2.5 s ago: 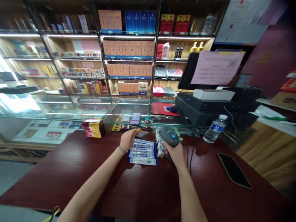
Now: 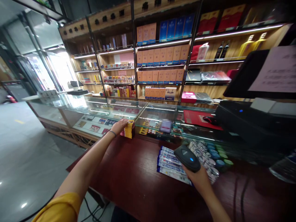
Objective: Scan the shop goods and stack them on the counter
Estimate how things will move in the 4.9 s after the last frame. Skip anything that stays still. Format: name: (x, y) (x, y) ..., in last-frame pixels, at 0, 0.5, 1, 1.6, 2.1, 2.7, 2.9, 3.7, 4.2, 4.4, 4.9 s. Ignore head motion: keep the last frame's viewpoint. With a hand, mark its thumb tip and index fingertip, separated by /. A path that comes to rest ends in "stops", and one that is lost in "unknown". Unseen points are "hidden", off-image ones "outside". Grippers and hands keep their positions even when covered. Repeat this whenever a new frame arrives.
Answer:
black barcode scanner: (187, 158) (196, 154) (207, 157) (207, 156) (178, 159) (179, 159) (180, 159) (186, 157) (187, 157) (187, 157) (197, 155)
blue and white stick packet: (168, 149) (168, 149) (168, 149) (167, 145) (146, 140) (154, 140) (155, 140) (127, 140) (128, 141) (128, 139) (126, 139)
left hand: (126, 126)/(130, 124) (137, 132)/(138, 125) (171, 162)/(172, 158) (164, 151)/(164, 147) (152, 142)/(150, 141) (150, 144)/(151, 142) (150, 144)/(151, 142) (122, 142)/(125, 141) (122, 143)/(126, 140) (122, 143)/(126, 139) (137, 145)/(139, 141)
right hand: (182, 164)/(183, 161) (190, 161)/(191, 158) (201, 164)/(205, 167) (198, 162)/(202, 168) (176, 167)/(177, 156) (178, 169)/(178, 158) (179, 168)/(178, 158) (182, 163)/(183, 159) (182, 164)/(184, 161) (183, 163)/(184, 161) (191, 161)/(191, 158)

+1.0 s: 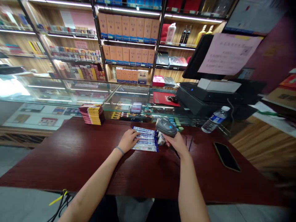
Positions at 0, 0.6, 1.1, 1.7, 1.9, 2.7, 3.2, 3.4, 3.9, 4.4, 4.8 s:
black barcode scanner: (166, 127) (167, 126) (145, 134) (147, 134) (148, 134) (152, 131) (152, 131) (153, 131) (160, 127) (165, 125) (163, 126)
blue and white stick packet: (144, 129) (135, 124) (114, 123) (124, 122) (125, 122) (94, 127) (96, 128) (95, 126) (92, 126) stops
blue and white stick packet: hidden (135, 128) (135, 128) (135, 128) (135, 128) (135, 128) (135, 128) (135, 128) (135, 128) (135, 128) (132, 123)
left hand: (140, 138)/(142, 135) (133, 130)/(134, 127) (121, 125)/(120, 124) (120, 126)/(121, 124) (120, 126)/(122, 124) (87, 130)/(91, 129) (88, 131)/(93, 128) (88, 131)/(93, 127) (106, 130)/(108, 125) (142, 134)/(144, 131) (131, 125)/(132, 123)
right hand: (162, 134)/(165, 135) (160, 132)/(163, 137) (143, 141)/(145, 131) (146, 143)/(146, 133) (146, 142)/(146, 133) (148, 137)/(150, 133) (149, 137)/(150, 135) (149, 137)/(151, 134) (155, 133)/(156, 131) (159, 131)/(160, 131) (158, 132)/(158, 132)

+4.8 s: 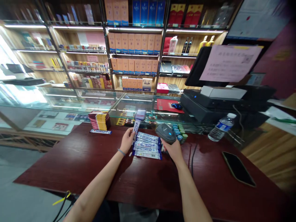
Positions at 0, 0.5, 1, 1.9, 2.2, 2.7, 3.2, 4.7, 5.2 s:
black barcode scanner: (166, 133) (158, 137) (150, 143) (153, 140) (154, 140) (154, 140) (158, 138) (158, 138) (150, 140)
blue and white stick packet: (136, 129) (125, 129) (127, 129) (110, 124) (99, 132) (101, 133) (102, 133) (98, 134) (98, 134)
blue and white stick packet: (148, 136) (148, 136) (148, 136) (148, 136) (148, 136) (148, 136) (148, 136) (127, 133) (126, 129)
left hand: (135, 131)/(136, 129) (127, 132)/(128, 128) (126, 134)/(127, 131) (111, 129)/(111, 125) (93, 136)/(98, 134) (98, 135)/(100, 134) (99, 135)/(101, 132) (125, 132)/(129, 131) (125, 133)/(125, 130)
right hand: (160, 139)/(161, 138) (153, 142)/(156, 135) (148, 150)/(149, 139) (151, 146)/(152, 138) (151, 146)/(153, 138) (151, 146)/(152, 139) (154, 143)/(155, 137) (154, 144)/(155, 135) (149, 148)/(151, 137)

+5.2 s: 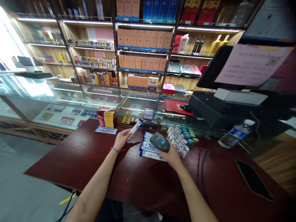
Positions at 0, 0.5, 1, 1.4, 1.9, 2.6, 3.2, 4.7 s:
black barcode scanner: (160, 142) (160, 143) (164, 142) (164, 142) (165, 142) (170, 138) (174, 138) (160, 143)
blue and white stick packet: (135, 128) (134, 129) (113, 126) (108, 130) stops
left hand: (133, 133)/(133, 129) (132, 132)/(132, 130) (112, 129)/(114, 128) (104, 131)/(106, 131) (105, 133)/(109, 130) (112, 131)/(114, 127) (155, 154)/(157, 149) (126, 129)/(126, 130)
right hand: (159, 150)/(160, 139) (159, 151)/(160, 140) (161, 148)/(162, 140) (161, 148)/(163, 138) (162, 148)/(164, 140) (165, 144)/(167, 138) (169, 143)/(170, 138) (158, 151)/(159, 140)

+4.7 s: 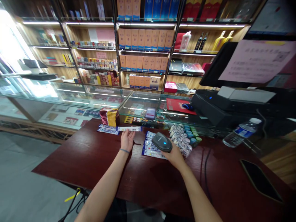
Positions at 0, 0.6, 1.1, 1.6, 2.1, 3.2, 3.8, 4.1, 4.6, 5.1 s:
black barcode scanner: (162, 142) (159, 146) (162, 143) (164, 143) (164, 142) (177, 136) (171, 138) (160, 143) (161, 142) (165, 141)
blue and white stick packet: (129, 129) (127, 129) (112, 121) (110, 129) (110, 129) (109, 129) (109, 129) (109, 129) (109, 129) hidden
blue and white stick packet: hidden hidden hidden hidden hidden (160, 137) (141, 131) (138, 130) (137, 130) (113, 120)
left hand: (128, 129)/(128, 129) (126, 128)/(125, 131) (110, 121)/(110, 121) (108, 131)/(108, 129) (112, 134)/(110, 130) (154, 141)/(157, 138) (140, 134)/(141, 132) (137, 133)/(137, 131) (136, 133)/(137, 132) (115, 125)/(114, 124)
right hand: (161, 150)/(162, 139) (159, 153)/(159, 142) (160, 151)/(161, 139) (162, 150)/(163, 140) (163, 149)/(164, 139) (173, 142)/(173, 138) (167, 144)/(168, 137) (160, 150)/(161, 138) (161, 151)/(161, 140) (163, 148)/(164, 139)

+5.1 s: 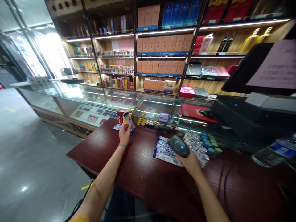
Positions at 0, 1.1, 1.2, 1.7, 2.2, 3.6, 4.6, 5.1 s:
black barcode scanner: (179, 146) (180, 146) (180, 147) (184, 145) (190, 143) (174, 148) (179, 146) (181, 146)
blue and white stick packet: (129, 120) (124, 128) (124, 129) (125, 129) (125, 129) (125, 129) hidden hidden
blue and white stick packet: hidden (169, 160) (169, 160) (169, 160) (169, 160) (151, 134) (127, 125) (125, 128)
left hand: (131, 125)/(130, 124) (119, 133)/(122, 132) (119, 133)/(121, 132) (127, 133)/(127, 129) (166, 155)/(167, 149) (151, 137)/(151, 133) (127, 127)/(127, 125) (120, 130)/(122, 129)
right hand: (176, 153)/(177, 144) (177, 152)/(178, 145) (177, 152)/(178, 145) (180, 151)/(181, 146) (185, 150)/(186, 143) (172, 155)/(173, 144) (176, 153)/(177, 145) (178, 152)/(180, 143)

